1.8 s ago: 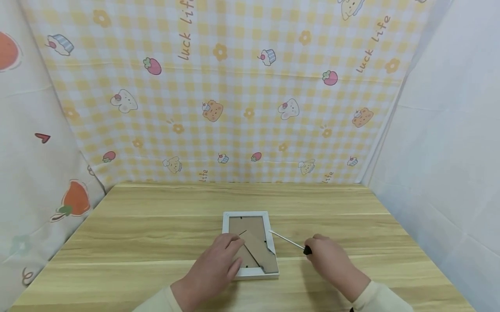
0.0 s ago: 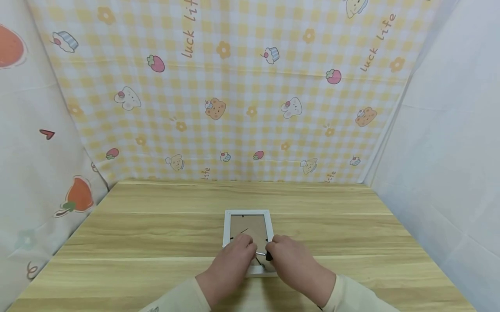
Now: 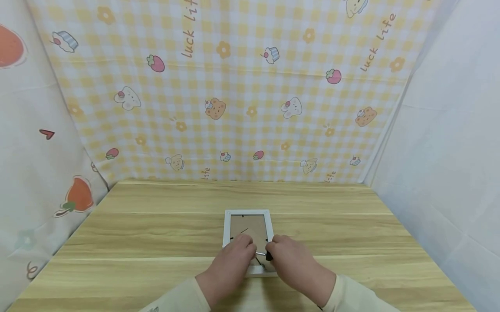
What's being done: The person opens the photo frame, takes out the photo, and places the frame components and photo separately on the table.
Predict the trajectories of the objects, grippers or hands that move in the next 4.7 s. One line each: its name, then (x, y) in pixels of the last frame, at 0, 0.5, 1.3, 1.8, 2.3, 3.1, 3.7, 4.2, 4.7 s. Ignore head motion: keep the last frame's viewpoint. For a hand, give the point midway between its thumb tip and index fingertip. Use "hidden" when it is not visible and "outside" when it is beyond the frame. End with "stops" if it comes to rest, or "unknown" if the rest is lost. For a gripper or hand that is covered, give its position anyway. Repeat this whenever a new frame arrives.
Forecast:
screwdriver with black and yellow handle: (265, 255) (265, 254) (260, 249) (259, 248) (258, 247) (254, 247) (257, 243) (260, 238) (265, 236)
left hand: (249, 258) (250, 258) (248, 256) (247, 254) (246, 252) (241, 252) (236, 247) (230, 242) (219, 234)
right hand: (268, 262) (269, 260) (260, 258) (261, 255) (262, 253) (256, 252) (260, 249) (264, 243) (270, 241)

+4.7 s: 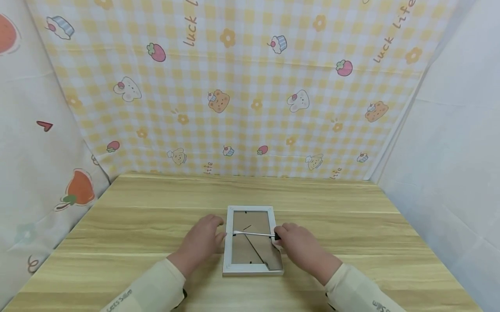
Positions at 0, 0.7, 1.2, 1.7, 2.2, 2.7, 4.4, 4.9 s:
left hand: (221, 232) (219, 230) (223, 241) stops

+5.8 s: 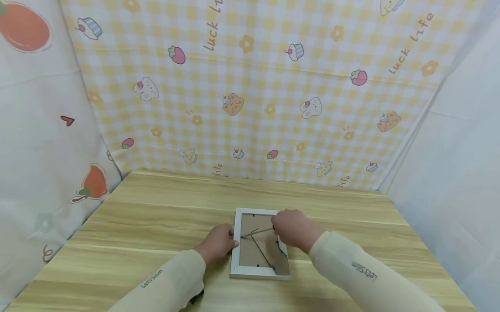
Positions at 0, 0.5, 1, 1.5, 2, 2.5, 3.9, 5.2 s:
screwdriver with black and yellow handle: (269, 230) (282, 234) (280, 233) (278, 229) (278, 228) (275, 225) (287, 226) (299, 243)
left hand: (233, 245) (233, 246) (233, 248) (234, 251) (235, 253) (238, 258) (216, 236) (222, 231)
right hand: (276, 235) (284, 245) (281, 242) (280, 240) (278, 238) (277, 235) (288, 237) (298, 253)

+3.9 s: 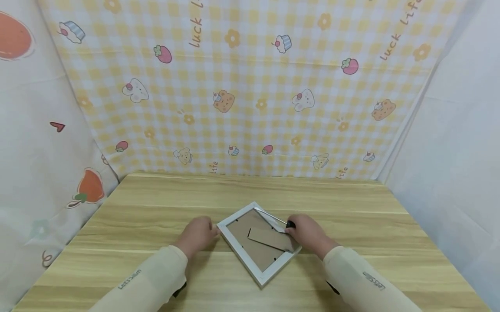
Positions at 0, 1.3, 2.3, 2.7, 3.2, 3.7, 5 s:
screwdriver with black and yellow handle: (283, 222) (295, 239) (292, 231) (291, 226) (290, 223) (289, 222) (290, 241)
left hand: (211, 235) (217, 230) (213, 236) (214, 240) (215, 243) (215, 247) (218, 234)
right hand: (285, 233) (295, 248) (293, 241) (292, 237) (292, 233) (291, 232) (292, 254)

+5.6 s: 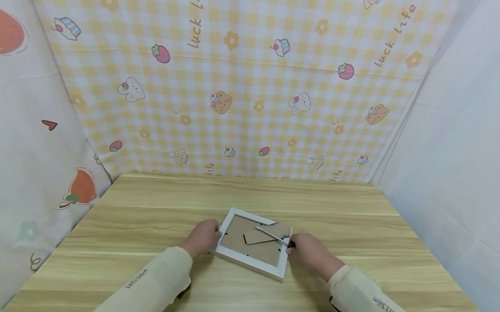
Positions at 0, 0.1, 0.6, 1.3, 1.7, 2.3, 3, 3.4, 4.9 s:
screwdriver with black and yellow handle: (284, 241) (283, 241) (283, 238) (281, 233) (280, 232) (279, 232) (263, 241) (257, 243) (247, 234)
left hand: (215, 237) (215, 238) (215, 243) (213, 250) stops
right hand: (287, 254) (287, 254) (287, 249) (285, 243) (284, 242) (282, 243) (267, 247) (262, 249) (256, 237)

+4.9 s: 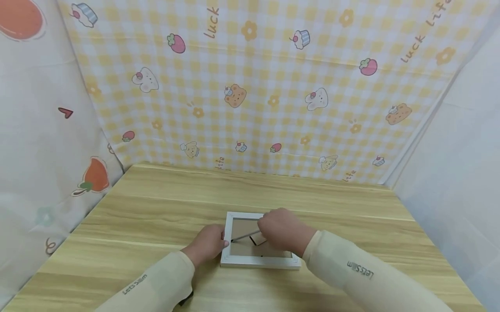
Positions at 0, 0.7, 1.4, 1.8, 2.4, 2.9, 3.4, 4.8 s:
screwdriver with black and yellow handle: (257, 232) (239, 211) (247, 222) (251, 229) (278, 231) (294, 231) (293, 238) (288, 230)
right hand: (266, 236) (234, 223) unknown

